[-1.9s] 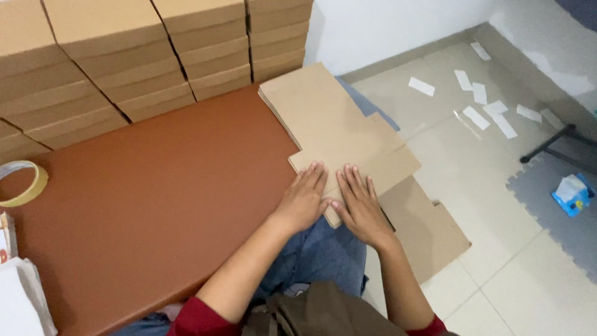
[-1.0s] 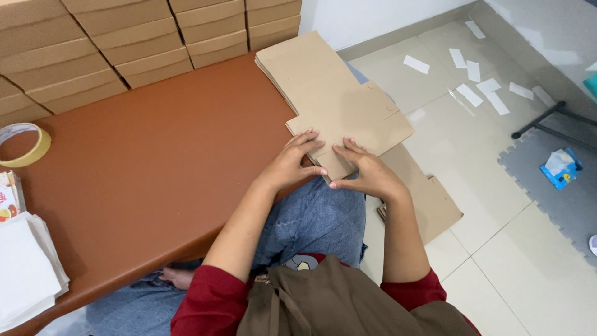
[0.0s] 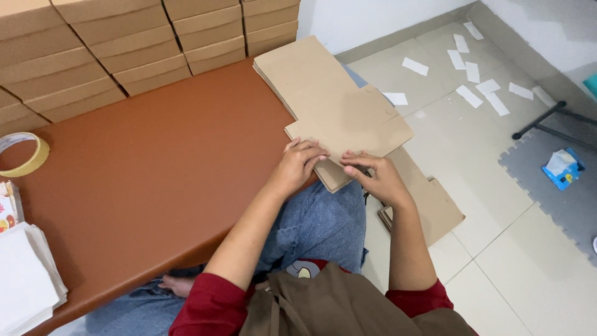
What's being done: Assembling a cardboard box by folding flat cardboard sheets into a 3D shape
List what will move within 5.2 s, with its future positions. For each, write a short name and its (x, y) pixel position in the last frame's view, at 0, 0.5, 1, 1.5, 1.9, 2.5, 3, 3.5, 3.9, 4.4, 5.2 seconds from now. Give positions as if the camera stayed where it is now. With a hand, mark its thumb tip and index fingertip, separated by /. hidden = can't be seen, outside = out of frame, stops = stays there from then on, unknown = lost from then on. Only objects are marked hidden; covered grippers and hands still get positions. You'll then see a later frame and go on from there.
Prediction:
brown cardboard box blank: (330, 109) (330, 108) (332, 108) (337, 97) (330, 86) (327, 95) (299, 108) (192, 171) (189, 168) (186, 166) (195, 179)
left hand: (325, 158)/(329, 156) (331, 173)/(331, 156) (330, 151)/(335, 150) (323, 132)/(328, 129) (314, 118)/(321, 118) (325, 175)/(321, 164) (301, 185)/(296, 173) (172, 249)/(171, 248) (161, 233)/(146, 217) (140, 247)/(139, 212) (169, 271)/(154, 236)
right hand: (342, 169)/(340, 163) (348, 162)/(343, 167) (343, 173)/(358, 146) (357, 157)/(408, 126) (384, 122)/(382, 112) (390, 141)/(377, 128) (346, 153)/(328, 149) (251, 211)/(239, 207) (244, 188)/(241, 163) (165, 276)/(154, 240) (259, 224)/(238, 193)

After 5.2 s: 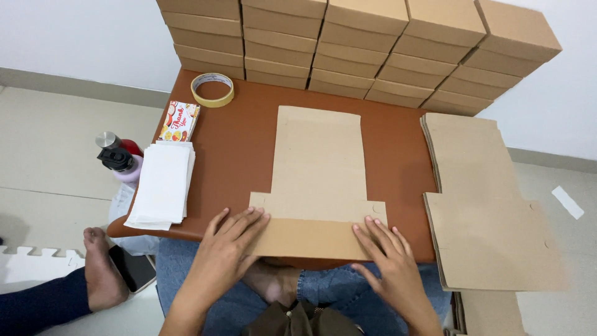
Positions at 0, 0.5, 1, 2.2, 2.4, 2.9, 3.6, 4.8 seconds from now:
brown cardboard box blank: (319, 187) (318, 184) (320, 192) (307, 198) (307, 197) (304, 197) (304, 198) (312, 181)
left hand: (257, 253)/(268, 216) (259, 192)/(244, 172) (268, 205)/(271, 195) (303, 204)/(290, 170) (305, 203)/(293, 169) (307, 203)/(294, 168) (306, 203)/(293, 169) (262, 228)/(251, 219)
right hand: (351, 266)/(355, 226) (373, 215)/(405, 187) (350, 256)/(328, 231) (302, 268)/(306, 237) (340, 243)/(358, 213) (326, 231)/(334, 200) (327, 256)/(338, 223) (378, 231)/(379, 216)

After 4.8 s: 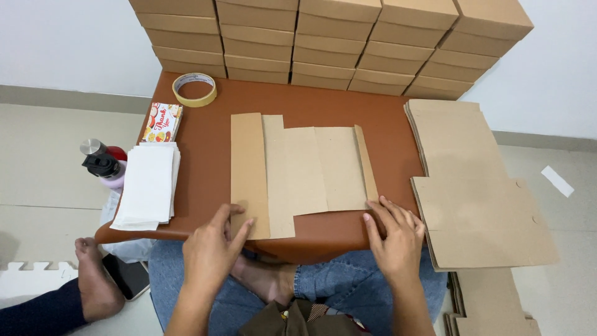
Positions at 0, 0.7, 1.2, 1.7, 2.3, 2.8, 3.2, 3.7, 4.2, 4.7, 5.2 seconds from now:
brown cardboard box blank: (298, 173) (300, 169) (295, 170) (282, 169) (283, 171) (275, 172) (290, 157) (292, 132) (293, 135) (296, 152) (296, 148)
left hand: (252, 222)/(240, 214) (293, 216)/(298, 193) (293, 216)/(296, 189) (293, 214)/(288, 176) (290, 216)/(288, 183) (289, 211)/(278, 170) (272, 205)/(269, 174) (264, 191)/(264, 157) (256, 191)/(264, 190) (310, 242)/(310, 220) (308, 238)/(314, 206)
right hand: (367, 218)/(368, 203) (380, 194)/(381, 197) (355, 182)/(358, 168) (302, 213)/(303, 191) (303, 133)/(305, 124) (300, 232)/(316, 199) (354, 160)/(353, 162) (355, 103)/(369, 83) (349, 202)/(340, 197) (343, 229)/(341, 205) (313, 237)/(322, 201)

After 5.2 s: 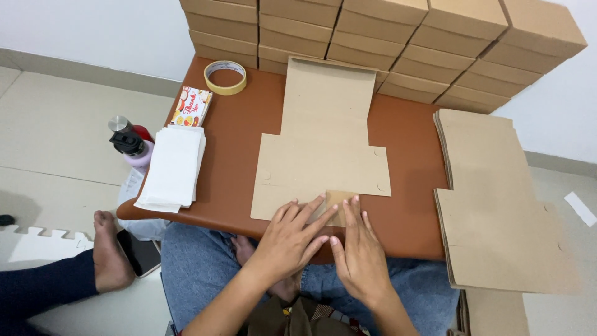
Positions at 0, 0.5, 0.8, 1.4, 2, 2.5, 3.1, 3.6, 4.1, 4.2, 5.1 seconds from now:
brown cardboard box blank: (325, 146) (323, 146) (322, 145) (326, 144) (330, 141) (333, 143) (324, 144) (322, 147) (316, 173) (324, 192) (313, 171)
left hand: (328, 238)/(337, 206) (298, 229)/(266, 188) (296, 241)/(266, 199) (302, 207)/(302, 203) (307, 197)/(296, 179) (307, 199)/(308, 159) (306, 198)/(305, 147) (311, 211)/(305, 150) (313, 244)/(319, 189) (315, 240)/(324, 198) (299, 233)/(303, 191)
right hand: (332, 238)/(344, 202) (324, 238)/(332, 201) (322, 237)/(331, 201) (349, 217)/(344, 211) (355, 206)/(351, 193) (353, 208)/(389, 168) (349, 183)/(343, 160) (351, 227)/(365, 186) (399, 225)/(397, 224) (416, 211)/(414, 214) (329, 220)/(326, 208)

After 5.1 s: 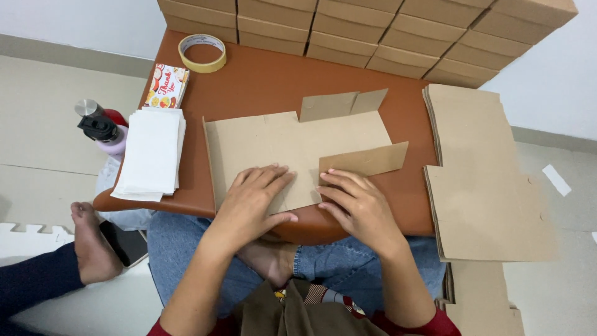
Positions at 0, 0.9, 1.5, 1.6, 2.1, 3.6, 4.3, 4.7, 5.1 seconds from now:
brown cardboard box blank: (303, 154) (298, 149) (308, 155) (321, 157) (324, 159) (320, 160) (321, 162) (328, 160) (327, 161)
left hand: (292, 219)/(293, 176) (278, 216)/(276, 185) (239, 202)/(238, 203) (249, 197)/(248, 191) (236, 191)/(246, 193) (255, 195)/(250, 133) (259, 193)/(260, 139) (258, 193)/(260, 140) (249, 191)/(256, 171)
right hand: (322, 204)/(318, 192) (290, 200)/(282, 199) (290, 199)/(292, 201) (297, 195)/(302, 196) (251, 202)/(246, 203) (307, 149)/(299, 113) (305, 160)/(301, 134) (319, 157)/(310, 130) (359, 161)/(355, 137)

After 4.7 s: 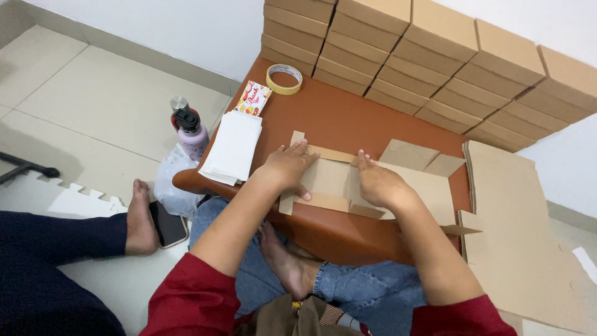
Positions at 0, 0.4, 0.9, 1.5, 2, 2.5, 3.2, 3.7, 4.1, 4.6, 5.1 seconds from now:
brown cardboard box blank: (375, 184) (377, 184) (377, 174) (369, 155) (368, 152) (360, 152) (366, 155) (363, 158) (370, 167) (374, 174) (373, 175)
left hand: (308, 201)/(317, 156) (302, 196)/(313, 180) (316, 175)/(319, 169) (385, 211)/(388, 209) (390, 217)/(379, 220) (392, 214)/(377, 221) (389, 217)/(374, 226) (393, 218)/(383, 221) (396, 225)/(386, 234) (400, 226)/(403, 224) (398, 232)/(395, 229)
right hand: (368, 180)/(363, 156) (411, 186)/(408, 167) (460, 240)/(457, 236) (424, 231)/(422, 230) (404, 206)/(402, 205) (406, 207)/(396, 200) (400, 221)/(395, 217) (398, 226)/(396, 220) (407, 232)/(397, 224) (401, 230)/(398, 238) (395, 231)/(394, 238)

